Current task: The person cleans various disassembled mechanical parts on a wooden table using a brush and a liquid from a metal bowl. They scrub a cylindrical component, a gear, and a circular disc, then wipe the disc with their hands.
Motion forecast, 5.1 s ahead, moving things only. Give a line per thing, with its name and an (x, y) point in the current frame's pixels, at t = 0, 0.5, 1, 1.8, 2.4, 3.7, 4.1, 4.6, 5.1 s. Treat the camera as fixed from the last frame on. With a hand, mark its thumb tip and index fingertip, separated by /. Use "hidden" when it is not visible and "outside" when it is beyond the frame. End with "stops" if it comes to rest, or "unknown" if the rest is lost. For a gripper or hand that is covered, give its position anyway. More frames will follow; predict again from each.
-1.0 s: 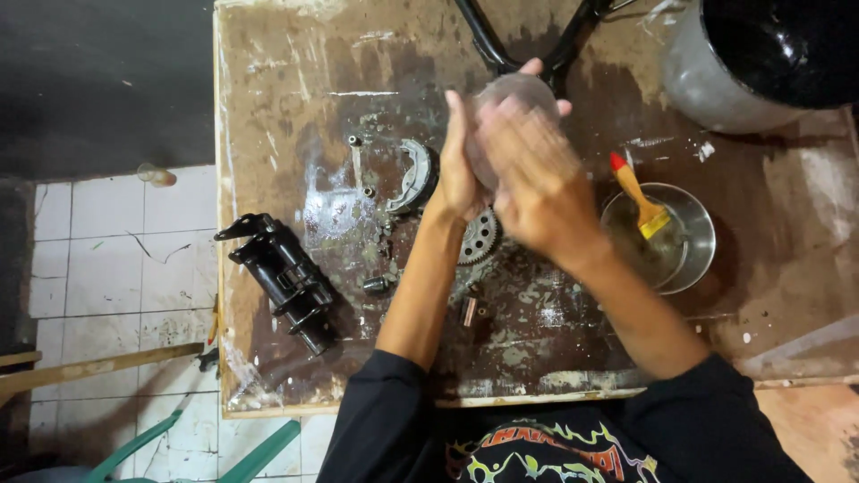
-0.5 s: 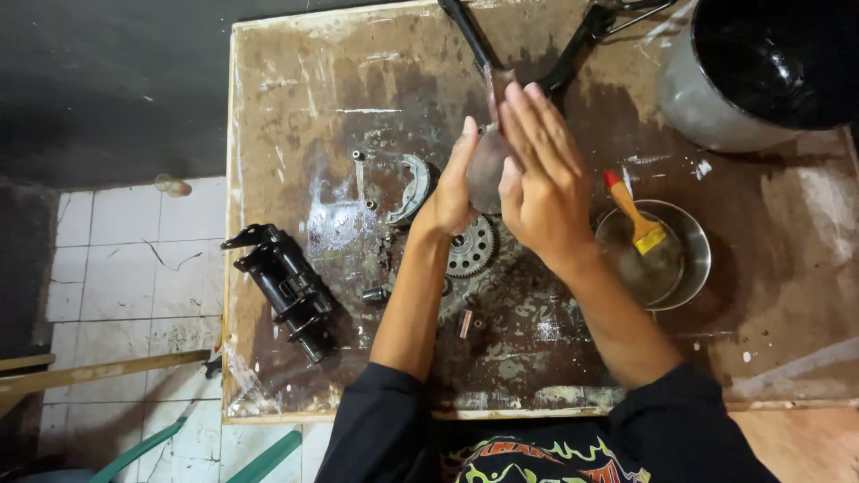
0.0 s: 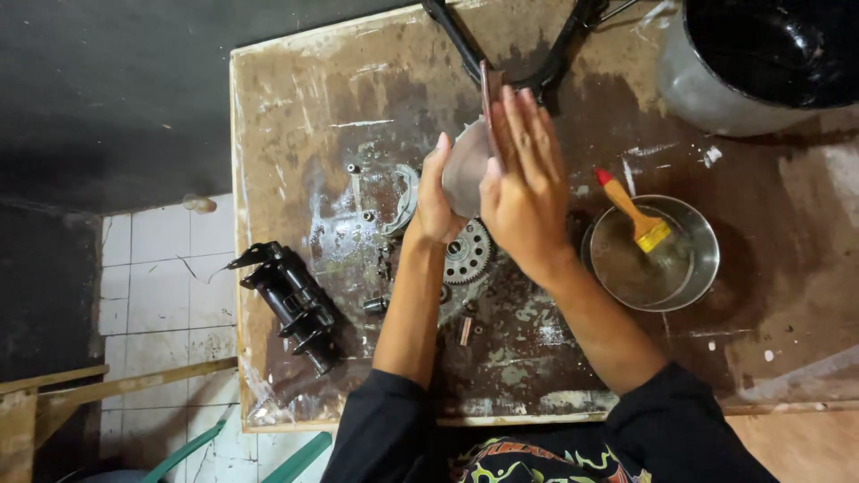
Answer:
round grey metal disc: (474, 168) (459, 156) (436, 166) (471, 163) (461, 180) (467, 177) (463, 184) (472, 206) (461, 215)
folded piece of brown sandpaper: (489, 107) (476, 130) (435, 164) (512, 147) (494, 184) hidden hidden (479, 181) hidden
left hand: (436, 137)/(492, 125) (396, 135)/(464, 94) (381, 148)/(452, 96) (444, 146)/(459, 122) (428, 150)/(421, 130) (424, 164)/(462, 124) (411, 180)/(454, 148) (436, 189)/(472, 157) (434, 199)/(467, 160)
right hand: (496, 161)/(500, 104) (479, 170)/(482, 118) (448, 210)/(441, 153) (512, 165)/(531, 104) (495, 189)/(513, 177) (454, 212)/(444, 169) (443, 230)/(422, 194) (477, 196)/(481, 153) (462, 222)/(466, 168)

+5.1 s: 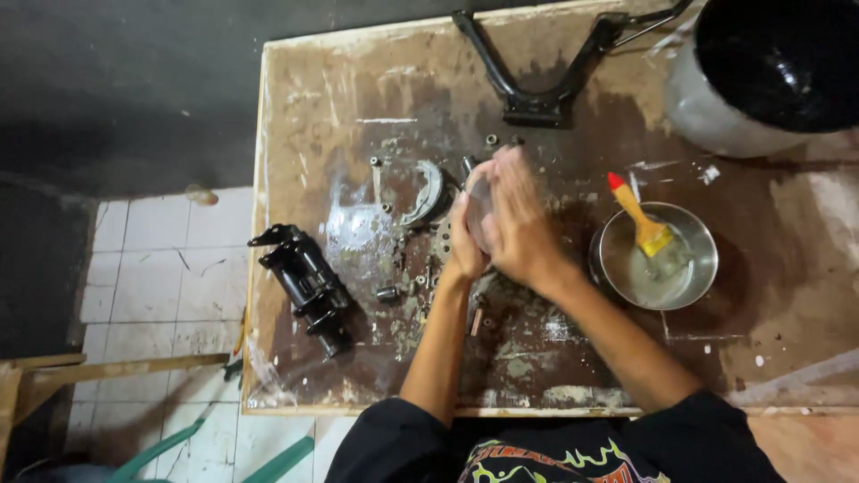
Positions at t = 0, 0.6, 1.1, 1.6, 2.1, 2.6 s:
round grey metal disc: (486, 209) (502, 144) (505, 133) (502, 122) (498, 120) hidden
left hand: (462, 191)/(495, 158) (443, 124)/(502, 93) (461, 119)/(501, 92) (470, 111)/(512, 86) (464, 98)/(508, 60) (445, 99)/(499, 58)
right hand: (489, 214)/(497, 163) (472, 206)/(467, 166) (478, 167)/(486, 125) (492, 121)/(522, 68) (506, 114)/(526, 54) (466, 140)/(459, 86)

